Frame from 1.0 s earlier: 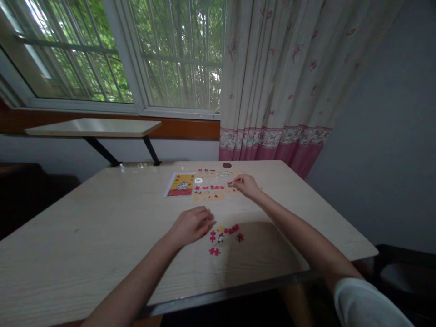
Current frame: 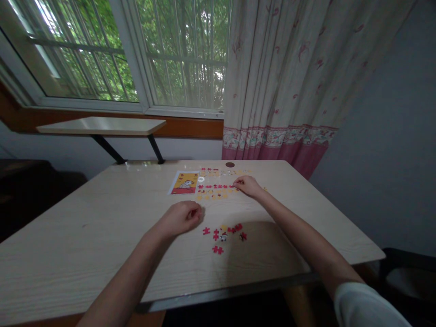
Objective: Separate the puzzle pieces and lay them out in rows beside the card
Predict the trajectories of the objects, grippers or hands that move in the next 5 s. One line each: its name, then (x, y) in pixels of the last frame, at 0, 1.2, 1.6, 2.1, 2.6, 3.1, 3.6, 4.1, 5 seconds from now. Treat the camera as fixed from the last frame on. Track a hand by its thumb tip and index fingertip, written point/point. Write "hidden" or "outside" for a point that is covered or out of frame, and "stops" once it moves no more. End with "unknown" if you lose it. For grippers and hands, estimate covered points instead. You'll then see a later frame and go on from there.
red puzzle piece: (206, 231) (207, 228) (222, 218) (225, 218) (246, 192) (244, 191) (238, 186) stops
left hand: (199, 216)/(198, 220) (204, 229)/(209, 228) (224, 218)/(222, 216) (221, 215)/(221, 215) (213, 217)/(212, 219) (213, 219)/(211, 221) (213, 218)/(210, 221) (213, 218)/(210, 221) (220, 224)/(218, 228)
right hand: (235, 185)/(234, 186) (234, 221)/(232, 221) (228, 226)/(226, 218) (230, 221)/(229, 216) (249, 196)/(248, 191) (246, 195)/(245, 190) (239, 186)/(240, 184) (240, 186)/(240, 185) (240, 226)/(238, 225)

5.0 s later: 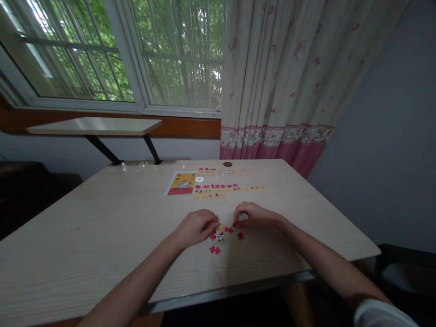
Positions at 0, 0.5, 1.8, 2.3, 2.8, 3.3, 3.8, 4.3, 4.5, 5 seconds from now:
red puzzle piece: (236, 224) (225, 219) (223, 213) (243, 188) (243, 188) (244, 182) (244, 183) stops
left hand: (218, 224)/(215, 228) (222, 220)/(222, 223) (221, 213)/(221, 217) (214, 219)/(214, 220) (214, 219)/(212, 221) stops
right hand: (238, 226)/(236, 224) (225, 221)/(225, 217) (226, 217)/(225, 210) (245, 194)/(245, 187) (246, 194)/(245, 186) (244, 185)/(243, 182) (244, 184)/(242, 184) (244, 185)/(241, 186) (244, 184)/(241, 185) (244, 225)/(240, 223)

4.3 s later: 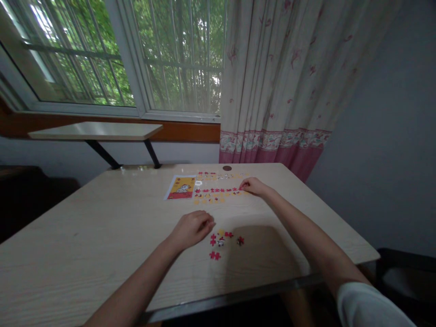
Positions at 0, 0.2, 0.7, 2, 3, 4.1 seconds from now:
red and black puzzle piece: (240, 240) (240, 240) (240, 240) (222, 218) (238, 195) (238, 195)
right hand: (243, 189)/(240, 190) (243, 188)/(240, 189) (244, 230)/(240, 228) (226, 218)/(226, 216) (242, 197)/(242, 196) (242, 197)/(241, 197)

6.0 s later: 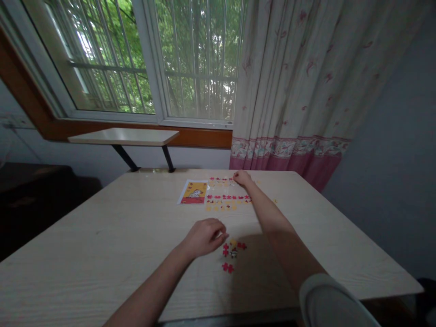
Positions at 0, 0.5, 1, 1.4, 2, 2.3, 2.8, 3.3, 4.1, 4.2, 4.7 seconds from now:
red puzzle piece: (242, 245) (242, 245) (242, 245) (242, 245) (243, 242) (239, 237) (237, 234) (236, 228) (235, 226) (235, 226) (247, 212)
left hand: (225, 234)/(222, 236) (225, 234)/(221, 237) (226, 235)/(222, 238) (228, 237)/(227, 239) (231, 242)/(232, 244) (233, 239)/(234, 239) (234, 239)/(235, 235) (234, 234)/(233, 228) (233, 232)/(234, 223) (233, 232)/(234, 224) (229, 234)/(229, 228)
right hand: (235, 179)/(234, 178) (233, 178)/(233, 178) (233, 182)/(232, 182) (243, 243)/(241, 237) (247, 244)/(245, 241) (243, 239)/(242, 238) (238, 236)/(239, 234) (239, 229)/(238, 230) (239, 233)/(238, 224) (238, 233)/(238, 224) (249, 218)/(248, 211)

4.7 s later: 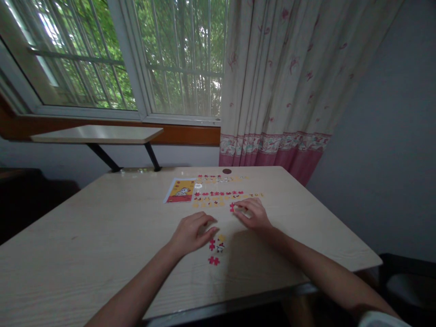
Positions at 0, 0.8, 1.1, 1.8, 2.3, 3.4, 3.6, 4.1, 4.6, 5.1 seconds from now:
red puzzle piece: (232, 207) (238, 200) (238, 200) (239, 199) (245, 192) stops
left hand: (215, 229)/(215, 223) (214, 230)/(210, 232) (215, 231)/(210, 233) (215, 231)/(210, 233) (214, 230)/(210, 232) (214, 229)/(209, 233) (213, 228)/(208, 232) (212, 228)/(208, 232) (214, 230)/(211, 234) (218, 234)/(217, 237)
right hand: (235, 213)/(234, 206) (241, 205)/(240, 198) (241, 204)/(240, 198) (242, 203)/(241, 197) (247, 194)/(246, 190) (246, 189)/(245, 189) (235, 208)/(232, 208) (225, 241)/(219, 235) (224, 241)/(222, 234) (223, 236)/(222, 234)

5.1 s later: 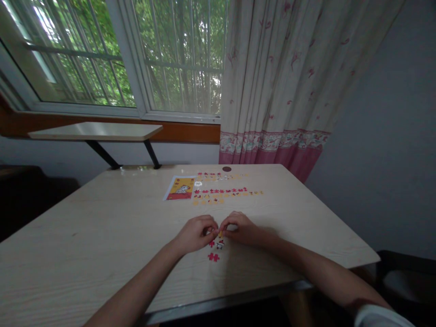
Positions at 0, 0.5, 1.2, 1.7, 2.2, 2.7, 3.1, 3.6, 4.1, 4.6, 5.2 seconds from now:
yellow puzzle piece: (220, 233) (222, 222) (220, 222) (247, 190) (245, 191) (245, 190) (248, 179) (246, 179) stops
left hand: (217, 231)/(216, 234) (218, 224)/(217, 228) (218, 223)/(217, 228) (213, 224)/(210, 226) (212, 224)/(209, 226) (212, 224)/(209, 227) (212, 223)/(208, 227) (212, 223)/(208, 227) (211, 224)/(208, 228) stops
right hand: (222, 233)/(222, 231) (224, 218)/(223, 217) (225, 222)/(225, 221) (251, 192)/(251, 191) (249, 193)/(249, 193) (249, 191)/(249, 191) (250, 180)/(251, 180) (248, 180)/(248, 180) (248, 178)/(247, 178) (235, 197)/(233, 198) (223, 241)/(223, 237)

